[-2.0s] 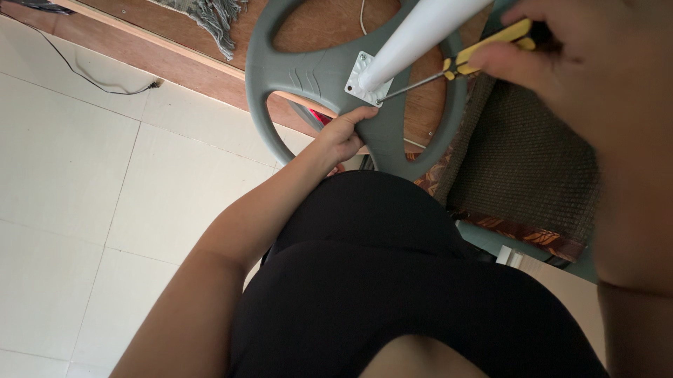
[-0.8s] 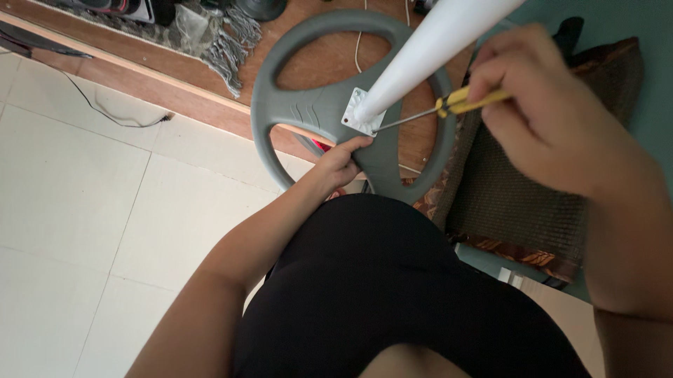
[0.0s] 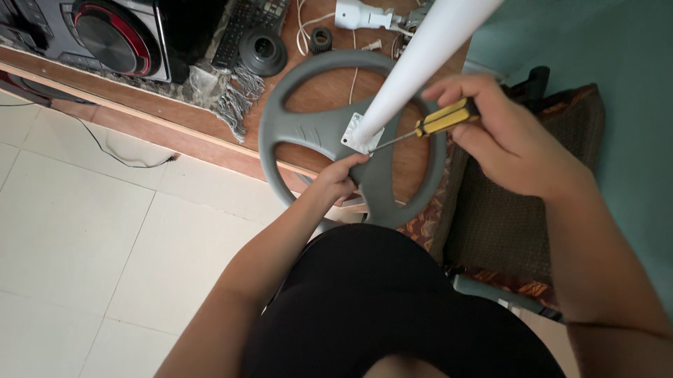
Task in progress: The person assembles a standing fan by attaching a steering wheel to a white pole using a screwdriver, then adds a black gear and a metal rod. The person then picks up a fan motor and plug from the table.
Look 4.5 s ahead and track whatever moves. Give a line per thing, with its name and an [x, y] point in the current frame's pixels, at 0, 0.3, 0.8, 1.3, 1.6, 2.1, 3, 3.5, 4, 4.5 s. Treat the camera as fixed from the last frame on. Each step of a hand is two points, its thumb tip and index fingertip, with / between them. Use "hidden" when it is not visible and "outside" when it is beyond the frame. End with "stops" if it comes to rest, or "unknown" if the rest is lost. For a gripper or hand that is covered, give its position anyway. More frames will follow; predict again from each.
yellow and black screwdriver: [423, 129] [417, 131] [422, 125] [421, 128] [426, 112] [430, 106] [416, 121] [421, 114] [428, 119] [427, 114]
left hand: [367, 156]/[373, 157] [367, 158]/[374, 160] [365, 158]/[372, 160] [444, 145]/[420, 115] [432, 119]/[435, 98] [432, 117]/[431, 87] [424, 131]/[418, 114] [417, 123]/[419, 99] [428, 129]/[433, 96] [437, 140]/[419, 99]
right hand: [455, 130]/[440, 105] [431, 133]/[437, 104] [446, 127]/[436, 90] [417, 102]/[476, 116] [447, 122]/[451, 92] [446, 132]/[447, 88] [424, 142]/[427, 100] [427, 135]/[434, 98] [432, 126]/[436, 97] [422, 124]/[436, 89]

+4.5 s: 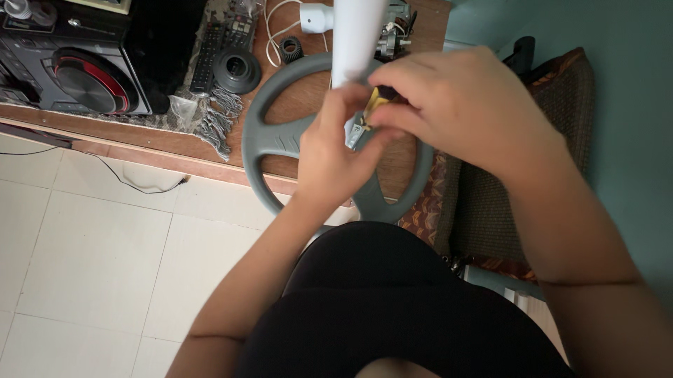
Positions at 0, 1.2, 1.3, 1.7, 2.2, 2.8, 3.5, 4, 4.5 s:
yellow and black screwdriver: [369, 111] [372, 110] [378, 112] [375, 104] [360, 105] [525, 132] [408, 169] [392, 161] [392, 161]
left hand: [389, 133]/[361, 98] [383, 120]/[379, 91] [388, 119]/[379, 95] [384, 115]/[378, 86] [361, 125]/[357, 99] [217, 133]/[204, 120] [223, 125]/[216, 121] [314, 193]/[318, 180] [312, 182]/[319, 188]
right hand: [362, 124]/[369, 86] [374, 105]/[380, 83] [388, 117]/[379, 90] [383, 105]/[399, 89] [345, 128]/[361, 106] [581, 142]/[575, 140] [410, 191]/[420, 183] [330, 186]/[326, 189] [322, 188]/[322, 180]

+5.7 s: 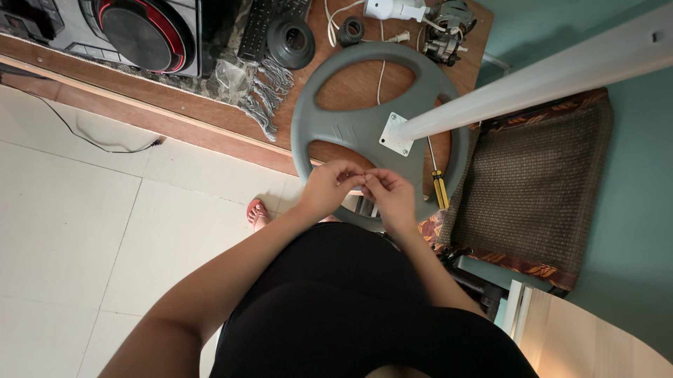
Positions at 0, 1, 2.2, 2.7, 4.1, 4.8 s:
small metal screw: [365, 176] [366, 174] hidden hidden hidden [378, 147]
left hand: [362, 181]/[359, 173] [361, 175]/[365, 171] [341, 183]/[341, 180] [354, 177]/[356, 174] [372, 163]/[375, 162] [367, 155]/[372, 151]
right hand: [369, 177]/[366, 174] [367, 179]/[373, 167] [379, 139]/[379, 136] [381, 138]/[381, 135] [380, 168]/[381, 137] [413, 140]/[416, 128]

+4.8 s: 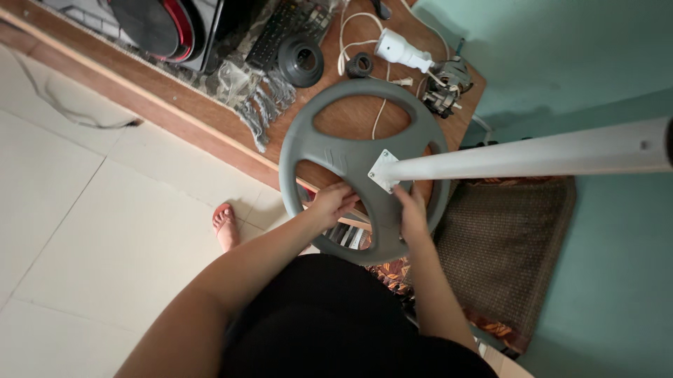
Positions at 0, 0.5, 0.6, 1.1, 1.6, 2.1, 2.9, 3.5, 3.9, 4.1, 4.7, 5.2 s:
yellow and black screwdriver: [407, 220] [407, 220] [407, 220] [407, 220] [412, 199] [480, 206] [458, 224] [446, 226] [440, 227] [435, 225] [436, 220] [430, 223]
gray wheel-shaped fan base with white pole: [382, 170] [377, 174] [374, 175] [370, 176] [368, 176] [365, 171] [364, 176] stops
small metal screw: [372, 174] [372, 174] [372, 174] [372, 174] [372, 174] [372, 174] [372, 174] [354, 188] [351, 190] stops
right hand: [396, 185]/[401, 174] [396, 181]/[391, 176] [394, 180]/[388, 177] [392, 178]/[387, 171] [405, 204]/[417, 187] [487, 214]/[491, 204] [475, 227]/[479, 211] [463, 227]/[466, 209] [456, 226]/[458, 208] [450, 224]/[453, 207] [454, 217]/[456, 199] [447, 220]/[447, 203]

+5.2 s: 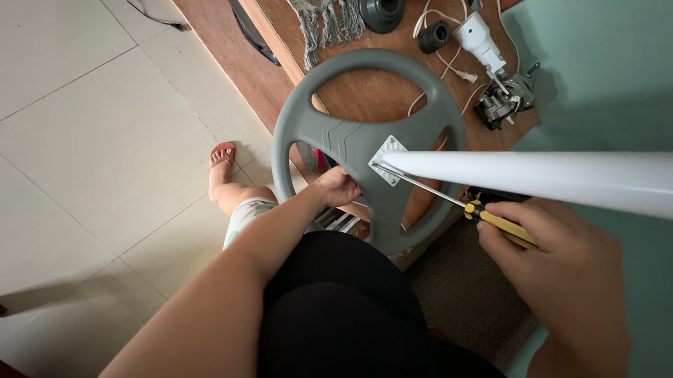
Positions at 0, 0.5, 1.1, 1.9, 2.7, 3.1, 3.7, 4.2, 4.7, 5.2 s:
yellow and black screwdriver: [473, 210] [467, 210] [458, 203] [442, 183] [432, 174] [434, 165] [434, 174] [435, 171] [440, 171] [434, 177]
right hand: [482, 223]/[492, 204] [476, 228]/[484, 210] [469, 229]/[470, 212] [453, 200]/[483, 181] [464, 201]/[470, 175] [458, 183]/[473, 161] [469, 194]/[494, 167] [483, 193]/[479, 159] [464, 183]/[490, 161] [476, 211]/[489, 170]

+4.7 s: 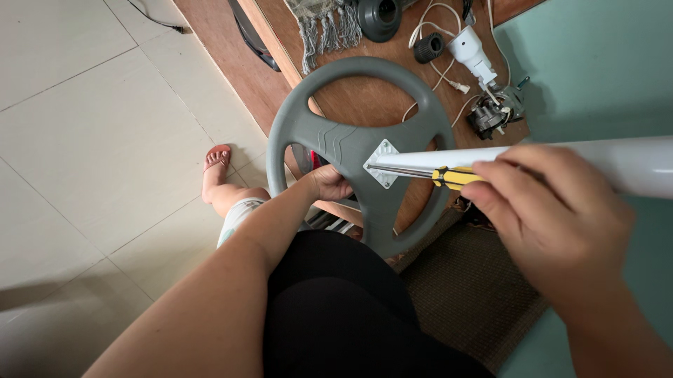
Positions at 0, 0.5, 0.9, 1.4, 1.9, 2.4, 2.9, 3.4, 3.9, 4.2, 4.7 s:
yellow and black screwdriver: [440, 176] [434, 183] [437, 184] [436, 185] [443, 192] [446, 173] [443, 163] [471, 153] [475, 163] [480, 145] [479, 156]
gray wheel-shaped fan base with white pole: [381, 164] [380, 163] [381, 163] [381, 163] [382, 162] [382, 159] [374, 156] [386, 148] [392, 145] [427, 157] [434, 153]
small metal screw: [369, 166] [371, 165] [374, 166] [373, 167] [376, 166] [375, 164] [379, 160] [401, 160] [419, 167] hidden hidden
left hand: [361, 163]/[369, 169] [360, 163]/[369, 168] [360, 164]/[370, 169] [361, 163]/[370, 169] [361, 162]/[370, 167] [363, 156]/[374, 162] [338, 151]/[359, 155] [336, 135]/[372, 144] [363, 134]/[359, 143] [462, 164]/[482, 129] [465, 167]/[491, 138]
right hand: [463, 189]/[488, 167] [474, 216]/[487, 176] [459, 198]/[480, 182] [469, 203]/[509, 183] [466, 222]/[476, 188] [467, 188]/[496, 171] [459, 180]/[478, 158] [505, 166]/[515, 134] [479, 154]/[519, 158] [471, 147]/[521, 160] [464, 169]/[505, 150]

